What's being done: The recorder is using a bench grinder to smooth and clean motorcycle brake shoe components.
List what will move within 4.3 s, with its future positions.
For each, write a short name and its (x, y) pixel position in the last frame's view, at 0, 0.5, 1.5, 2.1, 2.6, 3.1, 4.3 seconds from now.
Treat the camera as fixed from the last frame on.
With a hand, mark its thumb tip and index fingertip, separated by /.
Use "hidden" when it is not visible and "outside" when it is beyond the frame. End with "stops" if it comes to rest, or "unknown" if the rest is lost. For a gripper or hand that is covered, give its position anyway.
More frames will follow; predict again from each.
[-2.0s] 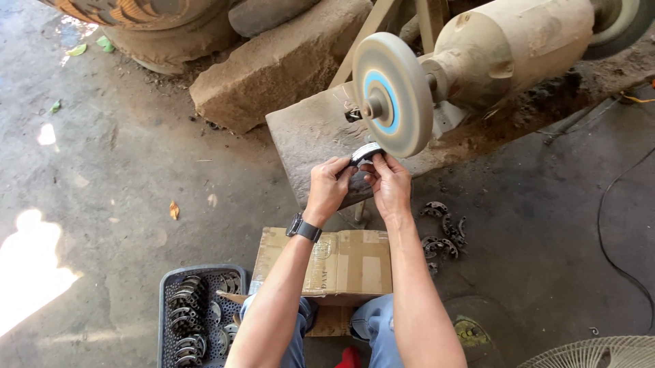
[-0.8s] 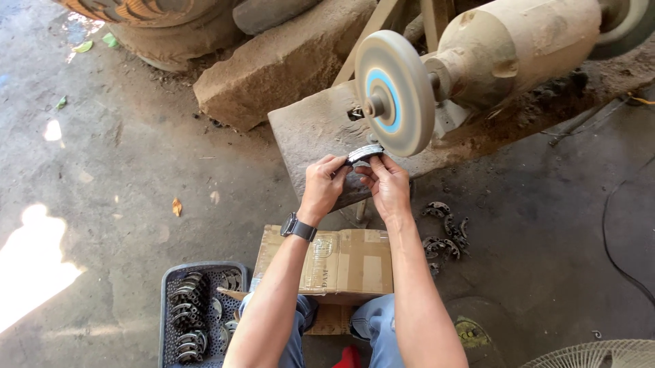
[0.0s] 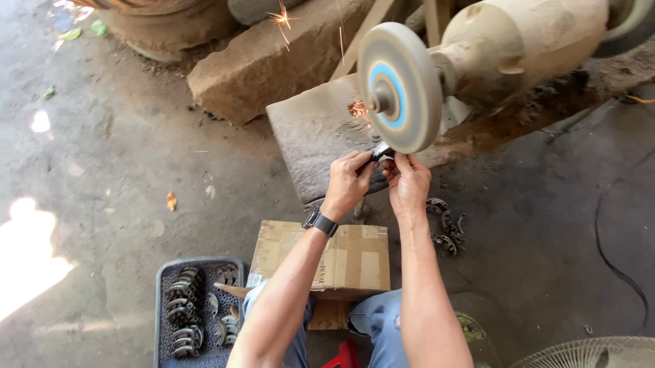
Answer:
curved brake shoe with shiny silver face: (380, 152) (382, 153) (376, 152) (391, 156) (392, 156) (391, 153) (375, 154)
left hand: (375, 164)/(374, 155) (373, 162)/(370, 158) (355, 164)/(357, 158) (385, 159)/(383, 157) (387, 160)/(385, 155) (375, 158)/(374, 153) (355, 165)/(357, 156)
right hand: (400, 150)/(395, 145) (400, 153)/(395, 148) (386, 155)/(378, 152) (414, 150)/(408, 146) (418, 151)/(408, 147) (405, 157)/(394, 153) (385, 155)/(379, 152)

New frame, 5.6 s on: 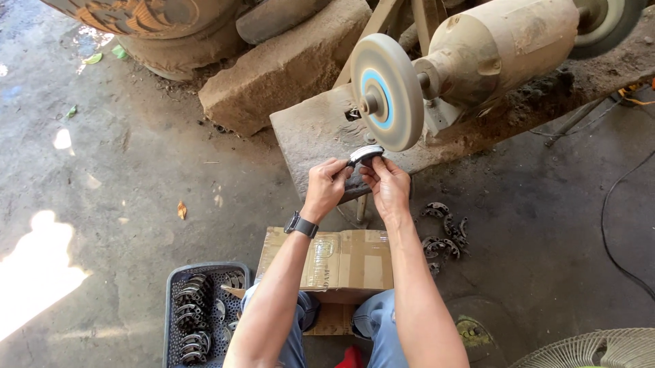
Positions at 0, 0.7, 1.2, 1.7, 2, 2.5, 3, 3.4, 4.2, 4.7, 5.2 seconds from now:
curved brake shoe with shiny silver face: (365, 153) (357, 149) (282, 215) (243, 257) (262, 236) (393, 165) (393, 153) (393, 156) (366, 161) (150, 270) (193, 296)
left hand: (349, 169)/(350, 165) (341, 166)/(341, 163) (281, 250)/(285, 237) (250, 292)/(252, 275) (253, 275)/(257, 262) (377, 175)/(376, 173) (387, 158)/(385, 156) (387, 162)/(385, 159) (357, 181)/(356, 178) (164, 289)/(167, 276) (206, 297)/(201, 300)
right hand: (377, 158)/(370, 155) (368, 153)/(361, 150) (287, 203)/(274, 205) (245, 248)/(237, 251) (280, 228)/(272, 221) (404, 167)/(401, 164) (411, 151)/(406, 146) (409, 150)/(406, 146) (375, 159)/(369, 156) (201, 236)/(199, 228) (187, 278)/(182, 265)

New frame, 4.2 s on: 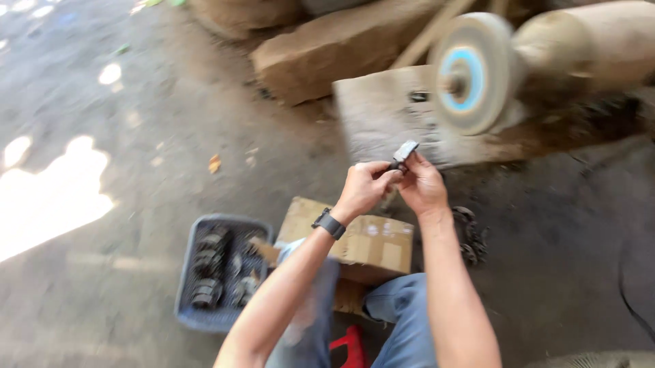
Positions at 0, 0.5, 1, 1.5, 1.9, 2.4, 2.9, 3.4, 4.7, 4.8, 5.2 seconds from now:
curved brake shoe with shiny silver face: (404, 154) (178, 221) (202, 258) (206, 250) hidden hidden hidden hidden hidden hidden hidden
curved brake shoe with dark lining: hidden hidden hidden hidden hidden hidden hidden (464, 260) (443, 166) (441, 163) (434, 160)
left hand: (393, 172)/(392, 170) (189, 241)/(192, 230) (214, 262)/(209, 264) (218, 244)/(214, 246) (239, 198)/(240, 195) (471, 243)/(478, 234) (500, 250)/(502, 239) (487, 239)/(488, 230) (429, 173)/(429, 171) (429, 170)/(429, 165) (430, 163)/(431, 157)
right hand: (413, 154)/(407, 151) (237, 196)/(233, 189) (212, 235)/(208, 223) (205, 244)/(203, 228) (241, 192)/(242, 184) (522, 199)/(520, 196) (493, 280)/(498, 283) (472, 254)/(470, 258) (452, 172)/(447, 167) (454, 167)/(446, 162) (451, 167)/(443, 161)

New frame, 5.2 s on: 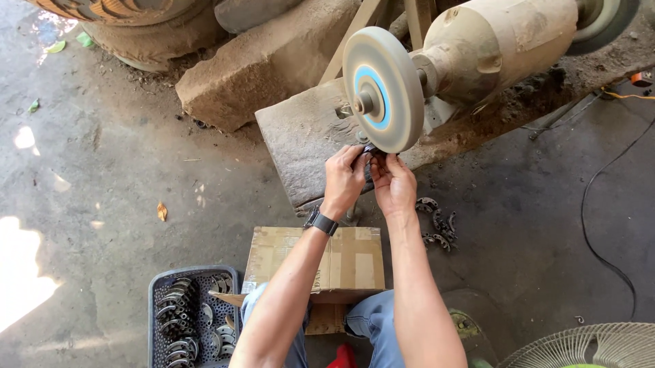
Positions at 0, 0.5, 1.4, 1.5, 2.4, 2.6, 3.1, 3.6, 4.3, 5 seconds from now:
curved brake shoe with dark lining: (372, 149) (372, 148) (368, 149) (374, 152) (362, 151) (361, 150) (361, 149) (355, 152) stops
left hand: (366, 154)/(366, 147) (365, 153)/(363, 147) (359, 157)/(357, 149) (365, 156)/(363, 149) (353, 162)/(352, 155) (353, 161)/(351, 154) (347, 164)/(347, 157) (346, 168)/(344, 167) (342, 165)/(339, 159) (342, 169)/(341, 168)
right hand: (393, 152)/(385, 147) (393, 150)/(382, 146) (387, 150)/(379, 145) (394, 151)/(385, 146) (381, 150)/(376, 144) (381, 148)/(374, 143) (374, 151)/(367, 147) (373, 149)/(367, 143) (369, 150)/(362, 148) (367, 150)/(362, 145)

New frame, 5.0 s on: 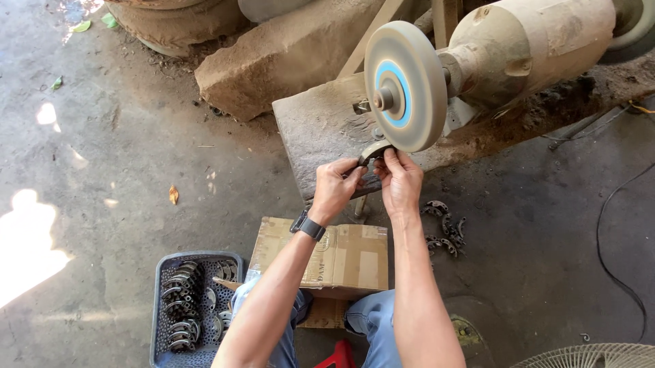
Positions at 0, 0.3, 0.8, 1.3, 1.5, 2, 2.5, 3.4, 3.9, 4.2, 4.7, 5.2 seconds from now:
curved brake shoe with dark lining: (375, 150) (386, 152) (376, 147) (380, 150) (379, 151) (386, 153) (392, 153) (395, 153) (402, 156) (400, 153) (394, 152) (389, 151)
left hand: (362, 168)/(361, 167) (378, 163)/(375, 157) (360, 164)/(359, 158) (365, 166)/(364, 162) (365, 167)/(367, 162) (372, 163)/(370, 154) (388, 154)/(385, 150) (383, 157)/(382, 150) (390, 159)/(388, 152) (385, 160)/(384, 152) (383, 159)/(382, 157) (366, 163)/(368, 154)
right hand: (389, 150)/(384, 145) (408, 153)/(403, 145) (390, 151)/(383, 146) (394, 153)/(387, 148) (395, 152)/(390, 145) (401, 156)/(394, 150) (417, 156)/(408, 150) (415, 156)/(404, 151) (421, 157)/(410, 153) (418, 159)/(407, 156) (415, 153)/(405, 152) (400, 152)/(393, 145)

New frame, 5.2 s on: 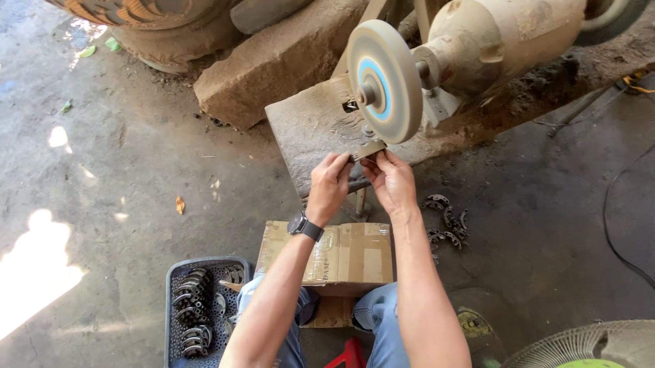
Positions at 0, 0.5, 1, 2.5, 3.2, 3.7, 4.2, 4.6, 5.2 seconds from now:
curved brake shoe with dark lining: (368, 151) (373, 151) (343, 155) (182, 348) hidden hidden hidden hidden hidden
curved brake shoe with dark lining: hidden hidden hidden hidden hidden hidden (462, 232) (462, 239) (420, 189)
left hand: (347, 165)/(348, 156) (355, 160)/(362, 146) (325, 171)/(325, 163) (191, 346)/(193, 345) (214, 271)/(209, 257) (454, 304)/(458, 285) (444, 262)/(444, 251) (444, 263)/(442, 251) (408, 204)/(402, 208)
right hand: (380, 152)/(373, 146) (390, 155)/(383, 151) (357, 154)/(352, 151) (161, 329)/(160, 318) (270, 229)/(270, 222) (482, 239)/(482, 243) (446, 234)/(454, 235) (460, 230)/(467, 236) (444, 178)/(435, 183)

